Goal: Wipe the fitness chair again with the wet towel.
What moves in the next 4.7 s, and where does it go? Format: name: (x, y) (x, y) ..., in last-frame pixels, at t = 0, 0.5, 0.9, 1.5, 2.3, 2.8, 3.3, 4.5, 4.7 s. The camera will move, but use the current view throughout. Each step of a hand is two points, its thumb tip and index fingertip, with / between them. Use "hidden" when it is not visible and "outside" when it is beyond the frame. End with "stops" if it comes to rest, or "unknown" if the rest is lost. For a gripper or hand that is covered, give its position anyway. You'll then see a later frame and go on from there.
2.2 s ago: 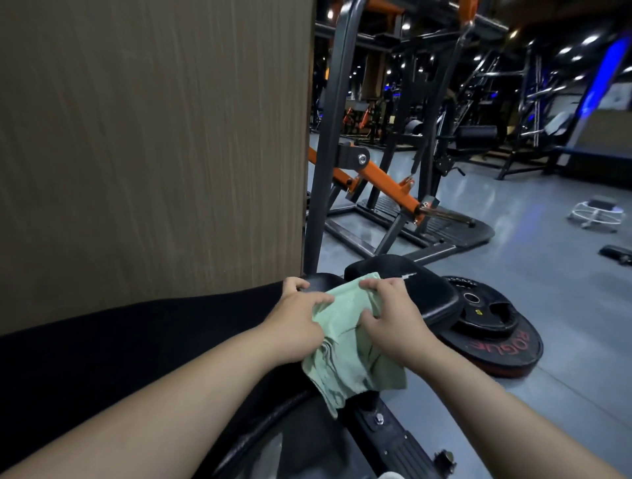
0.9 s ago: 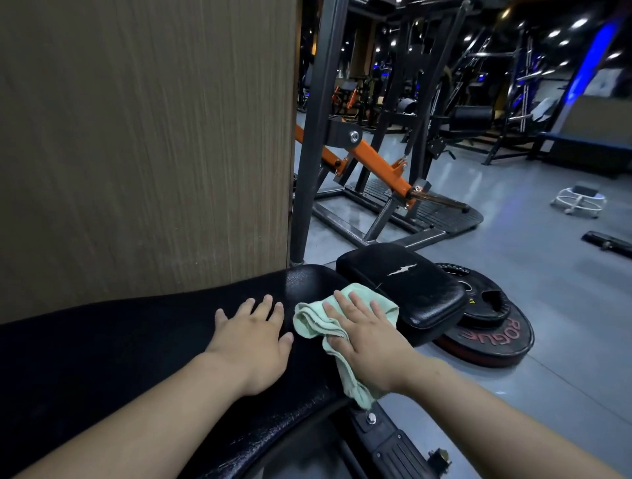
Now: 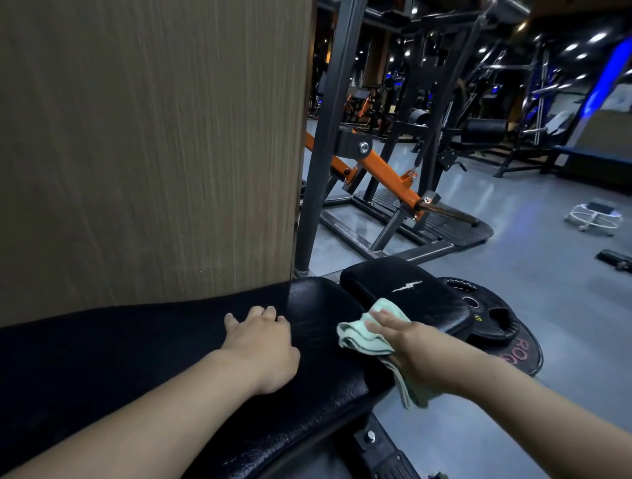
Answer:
light green towel: (383, 344) (403, 313) (370, 281) (409, 322) (361, 276) (393, 267) (429, 293) (406, 310) (377, 286)
left hand: (292, 342)/(284, 314) (373, 355)/(347, 306) stops
right hand: (384, 348)/(363, 312) (386, 326)/(377, 293) (360, 268)/(349, 260) (401, 335)/(388, 304) (347, 270)/(342, 272) (387, 252)/(387, 255) (426, 281)/(433, 270) (384, 312)/(376, 285) (356, 286)/(352, 262)

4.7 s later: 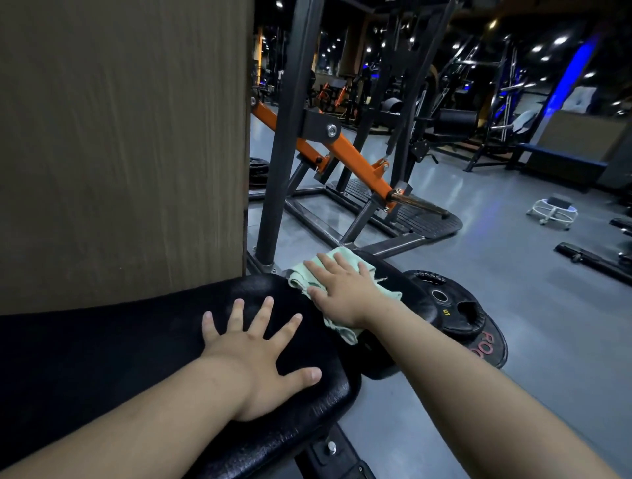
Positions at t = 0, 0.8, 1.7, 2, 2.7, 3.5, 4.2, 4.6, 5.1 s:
light green towel: (336, 284) (368, 317) (376, 290) (389, 320) (326, 343) (307, 358) (267, 300) (273, 309) (288, 391)
left hand: (319, 368)/(299, 311) (319, 368)/(300, 310) (318, 368)/(300, 312) (318, 368)/(298, 313) (307, 377)/(282, 307) (224, 430)/(193, 335) (227, 423)/(203, 329) stops
right hand: (311, 285)/(308, 257) (341, 320)/(333, 285) (361, 287)/(360, 263) (386, 320)/(378, 291) (295, 347)/(292, 314) (264, 363)/(268, 318) (233, 300)/(237, 271) (240, 313)/(243, 280) (265, 424)/(264, 351)

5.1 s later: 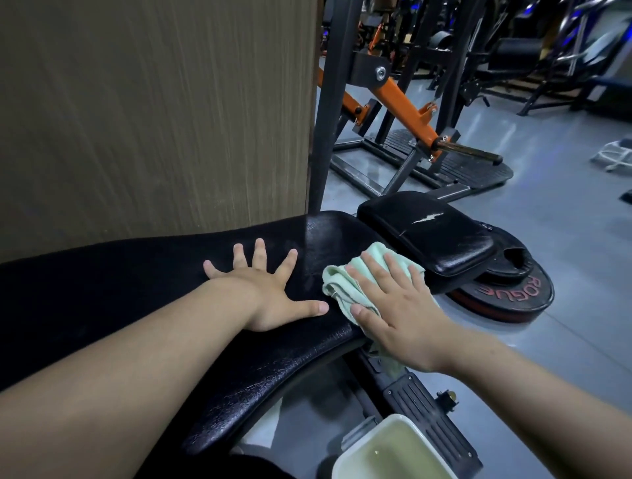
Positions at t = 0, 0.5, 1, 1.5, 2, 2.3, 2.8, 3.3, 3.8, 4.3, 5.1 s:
light green towel: (373, 286) (329, 234) (336, 277) (301, 296) (261, 238) (272, 288) (259, 329) (216, 252) (220, 338) (184, 378) (168, 270)
left hand: (328, 305)/(294, 249) (328, 303)/(294, 248) (289, 286)/(255, 254) (217, 333)/(182, 263) (219, 332)/(185, 265) (220, 331)/(182, 265) (145, 332)/(119, 266) (108, 366)/(84, 283) (109, 366)/(82, 285) (109, 365)/(84, 283) (112, 357)/(77, 285)
right hand: (360, 304)/(349, 261) (303, 233)/(301, 211) (300, 280)/(303, 243) (260, 300)/(265, 258) (228, 237)/(237, 212) (232, 291)/(245, 247) (205, 342)/(231, 278) (179, 251)/(198, 220) (165, 344)/(192, 285) (103, 397)/(160, 312) (116, 278)/(136, 240)

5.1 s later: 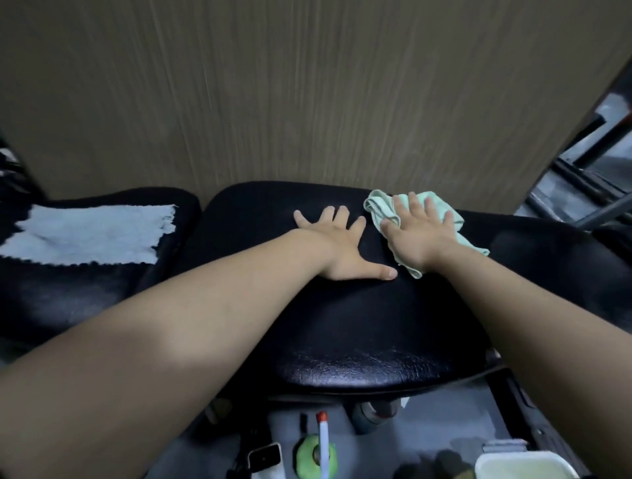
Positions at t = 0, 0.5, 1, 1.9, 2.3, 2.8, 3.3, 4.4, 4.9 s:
light green towel: (420, 225) (424, 327) (380, 258) (374, 318) (332, 311) (317, 220) (313, 226) (288, 213) (273, 243)
left hand: (395, 272)/(361, 214) (360, 290)/(334, 215) (332, 291)/(309, 225) (309, 289)/(291, 217) (262, 286)/(250, 217) (253, 280)/(236, 216) (253, 277)/(233, 216) (181, 284)/(194, 227) (184, 285)/(195, 228)
right hand: (387, 218)/(398, 194) (385, 321)/(394, 265) (341, 244)/(360, 213) (330, 308)/(349, 256) (280, 297)/(307, 251) (283, 209)/(303, 185) (276, 220)/(293, 192) (247, 213)/(256, 185) (239, 255)/(231, 219)

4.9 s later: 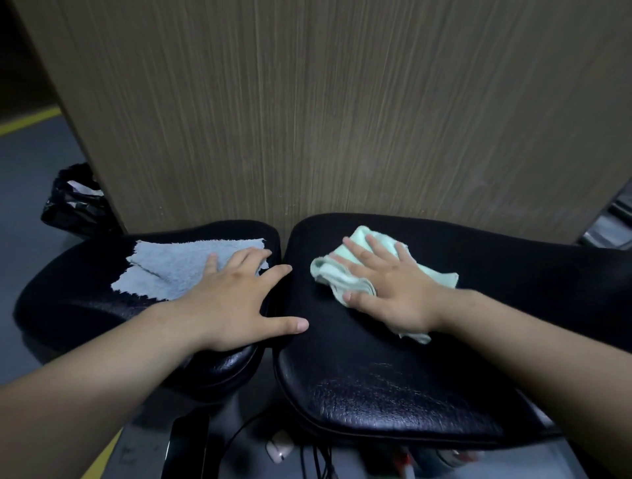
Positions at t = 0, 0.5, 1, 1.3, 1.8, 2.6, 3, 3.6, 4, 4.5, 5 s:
light green towel: (377, 278) (380, 357) (353, 237) (354, 269) (343, 322) (332, 230) (348, 227) (405, 230) (442, 235) (508, 249) (561, 258)
left hand: (304, 323)/(291, 263) (301, 319)/(283, 254) (294, 316)/(275, 259) (285, 307)/(274, 257) (284, 305)/(274, 254) (352, 275)/(321, 234) (366, 280)/(332, 244) (436, 275)/(395, 241) (486, 288)/(446, 253) (550, 296)/(504, 260) (604, 297)/(552, 260)
right hand: (345, 291)/(330, 254) (357, 393)/(315, 343) (331, 247)/(319, 223) (335, 292)/(310, 258) (334, 352)/(291, 321) (305, 223)/(302, 208) (326, 214)/(332, 211) (384, 217)/(387, 216) (422, 220)/(424, 221) (487, 233)/(483, 234) (541, 242)/(531, 243)

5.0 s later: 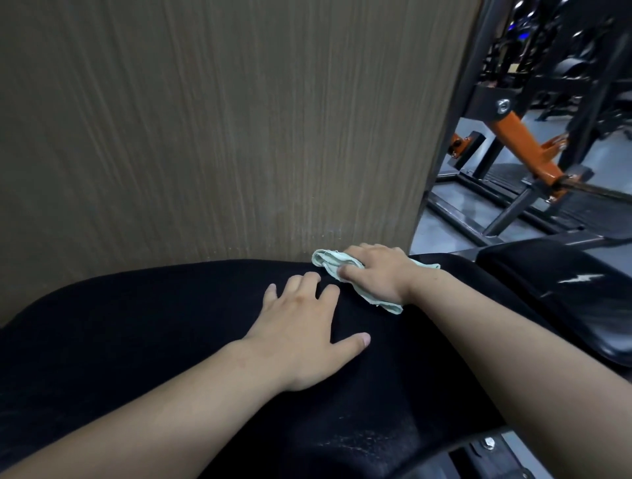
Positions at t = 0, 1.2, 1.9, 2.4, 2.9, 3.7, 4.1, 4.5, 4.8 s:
light green towel: (365, 278) (451, 273) (532, 340) (561, 389) (559, 402) (567, 403) (561, 403) (525, 408) (473, 417)
left hand: (368, 333)/(337, 290) (470, 366)/(432, 310) (469, 367)/(430, 311) (473, 371)/(430, 312) (470, 369)/(428, 312) (473, 372)/(428, 309) (459, 351)/(418, 300) (414, 391)/(379, 328) (359, 418)/(333, 353)
right hand: (339, 266)/(341, 265) (437, 257)/(439, 256) (514, 332)/(523, 296) (558, 390)/(559, 331) (551, 426)/(531, 349) (553, 430)/(522, 338) (539, 427)/(510, 336) (499, 441)/(467, 347) (445, 458)/(417, 359)

